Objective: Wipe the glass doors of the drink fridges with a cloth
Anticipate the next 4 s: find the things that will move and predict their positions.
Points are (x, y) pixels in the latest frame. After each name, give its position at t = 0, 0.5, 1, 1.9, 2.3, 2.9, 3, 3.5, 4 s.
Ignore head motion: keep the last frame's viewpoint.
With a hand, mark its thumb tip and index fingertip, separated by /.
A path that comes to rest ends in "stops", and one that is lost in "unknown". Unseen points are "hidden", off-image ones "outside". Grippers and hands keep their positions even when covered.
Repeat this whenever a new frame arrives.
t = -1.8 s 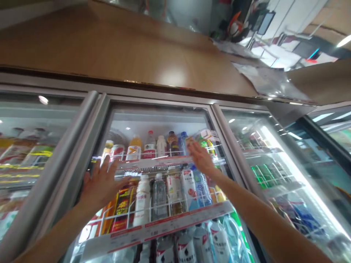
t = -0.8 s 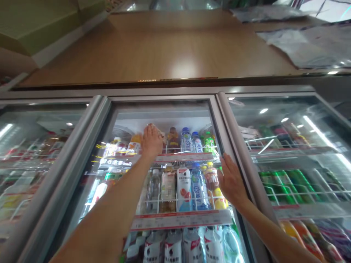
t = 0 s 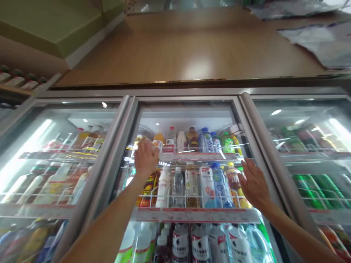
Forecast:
small beige cleaning cloth: (147, 145) (147, 153) (161, 173) (201, 171) (248, 194) (133, 216) (161, 227) (129, 222) (192, 230)
left hand: (167, 150)/(163, 140) (158, 163)/(155, 150) (159, 183)/(158, 168) (216, 187)/(207, 171) (252, 215)/(248, 197) (153, 227)/(144, 209) (155, 239)/(155, 217) (152, 244)/(146, 223) (188, 249)/(192, 226)
right hand: (241, 174)/(242, 161) (226, 186)/(225, 170) (219, 197)/(216, 180) (270, 201)/(272, 181) (277, 215)/(278, 194) (226, 234)/(224, 211) (220, 241)/(216, 217) (218, 256)/(214, 231) (246, 261)/(243, 234)

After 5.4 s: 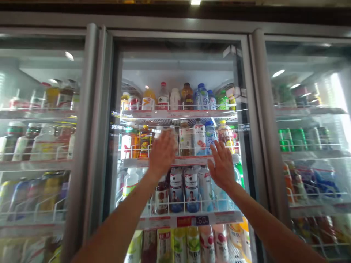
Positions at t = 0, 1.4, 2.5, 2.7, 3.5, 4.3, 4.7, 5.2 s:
small beige cleaning cloth: (170, 137) (227, 133) (156, 200) (130, 168) (145, 220) (174, 182) (197, 159) (242, 175)
left hand: (176, 149)/(175, 136) (237, 161)/(240, 149) (149, 205)/(160, 197) (136, 189)/(142, 175) (138, 222)/(150, 214) (173, 212)/(181, 198) (204, 184)/(209, 171) (237, 183)/(248, 174)
right hand: (210, 159)/(212, 144) (259, 161)/(261, 146) (188, 204)/(181, 187) (181, 201)/(175, 184) (183, 218)/(175, 200) (220, 237)/(213, 216) (250, 211)/(245, 192) (264, 192)/(259, 175)

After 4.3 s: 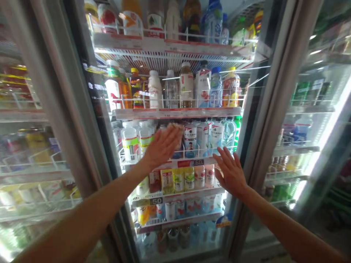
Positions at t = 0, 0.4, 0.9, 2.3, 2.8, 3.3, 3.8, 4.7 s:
small beige cleaning cloth: (175, 132) (201, 108) (243, 125) outside (160, 37) (134, 13) (210, 1) (222, 56)
left hand: (175, 156)/(182, 146) (206, 133)/(212, 121) (237, 131)/(249, 123) (205, 33)/(201, 12) (156, 48)/(152, 27) (160, 33)/(149, 11) (230, 34)/(225, 15) (219, 70)/(222, 54)
right hand: (215, 170)/(213, 156) (243, 152)/(245, 137) (259, 138)/(261, 122) (246, 65)/(254, 43) (228, 72)/(229, 54) (246, 73)/(253, 52) (277, 71)/(294, 44) (268, 82)/(281, 56)

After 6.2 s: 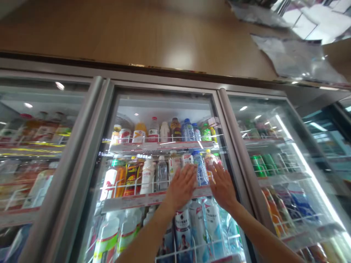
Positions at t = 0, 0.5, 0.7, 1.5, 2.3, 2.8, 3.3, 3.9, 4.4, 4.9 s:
small beige cleaning cloth: (190, 171) (161, 167) (196, 189) (94, 211) (204, 193) (235, 217) (195, 236) (135, 210) (157, 165) (209, 173)
left hand: (188, 181)/(190, 169) (180, 181)/(177, 168) (192, 203)/(194, 188) (122, 222)/(117, 206) (204, 206)/(208, 192) (245, 247)/(250, 230) (185, 242)/(194, 225) (133, 228)/(144, 212) (164, 185)/(169, 171) (212, 188)/(215, 177)
right hand: (212, 178)/(210, 164) (216, 179)/(215, 165) (217, 185)/(216, 171) (200, 209)/(197, 193) (242, 225)/(237, 205) (275, 241)/(268, 219) (233, 236)/(225, 216) (192, 232)/(183, 213) (213, 230)/(205, 210) (248, 217)/(241, 200)

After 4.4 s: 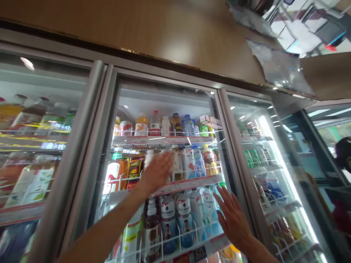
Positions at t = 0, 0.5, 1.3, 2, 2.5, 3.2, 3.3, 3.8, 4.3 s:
small beige cleaning cloth: (166, 158) (212, 164) (198, 186) (144, 232) (149, 216) (201, 187) (201, 185) (179, 160) (183, 159)
left hand: (174, 175)/(178, 163) (215, 178)/(217, 168) (193, 194)/(198, 182) (135, 240)/(149, 224) outside/(159, 245) (201, 205)/(206, 190) (197, 204)/(200, 186) (147, 212)/(141, 189) (139, 221)/(132, 196)
right hand: (219, 211)/(213, 195) (244, 200)/(241, 186) (233, 207)/(229, 192) (185, 218)/(176, 202) (205, 254)/(196, 232) (212, 221)/(211, 202) (199, 208)/(202, 190) (184, 177)/(181, 163) (177, 175)/(171, 164)

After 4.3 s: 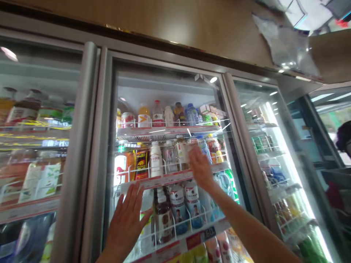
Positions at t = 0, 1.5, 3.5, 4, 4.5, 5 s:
small beige cleaning cloth: (191, 149) (230, 171) (236, 261) outside outside outside
left hand: (153, 210)/(144, 187) (154, 249)/(151, 224) outside outside outside outside
right hand: (186, 165)/(179, 154) (216, 194)/(216, 181) outside outside outside outside

